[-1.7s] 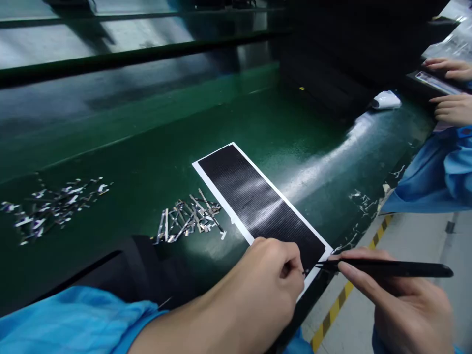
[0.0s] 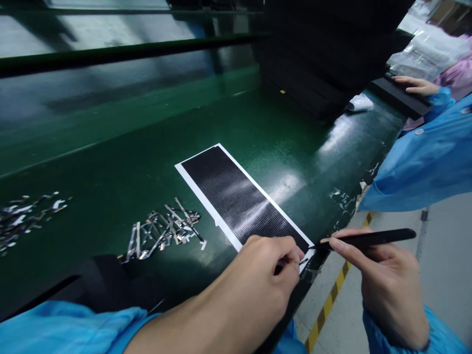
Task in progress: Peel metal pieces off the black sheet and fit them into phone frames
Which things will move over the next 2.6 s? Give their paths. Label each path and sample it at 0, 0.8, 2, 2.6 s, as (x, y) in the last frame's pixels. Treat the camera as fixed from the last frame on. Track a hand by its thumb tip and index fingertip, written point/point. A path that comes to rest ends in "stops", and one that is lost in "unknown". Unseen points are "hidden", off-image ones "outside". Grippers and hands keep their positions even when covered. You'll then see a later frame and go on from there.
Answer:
black tweezers: (365, 239) (358, 237) (371, 308) hidden
thin black adhesive strip: (303, 261) (299, 252) (279, 270) hidden
left hand: (305, 265)/(300, 292) (301, 258)/(294, 273) (277, 270)/(270, 298) unknown
right hand: (332, 240)/(332, 242) (337, 236)/(335, 234) (330, 275)/(327, 268) unknown

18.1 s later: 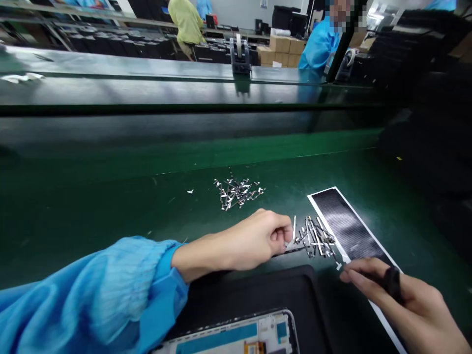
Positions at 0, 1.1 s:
black tweezers: (385, 281) (349, 222)
thin metal strip: (292, 250) (298, 232)
left hand: (281, 246)/(287, 250) (292, 254)/(294, 255)
right hand: (347, 271)/(341, 279) (312, 222)/(317, 226)

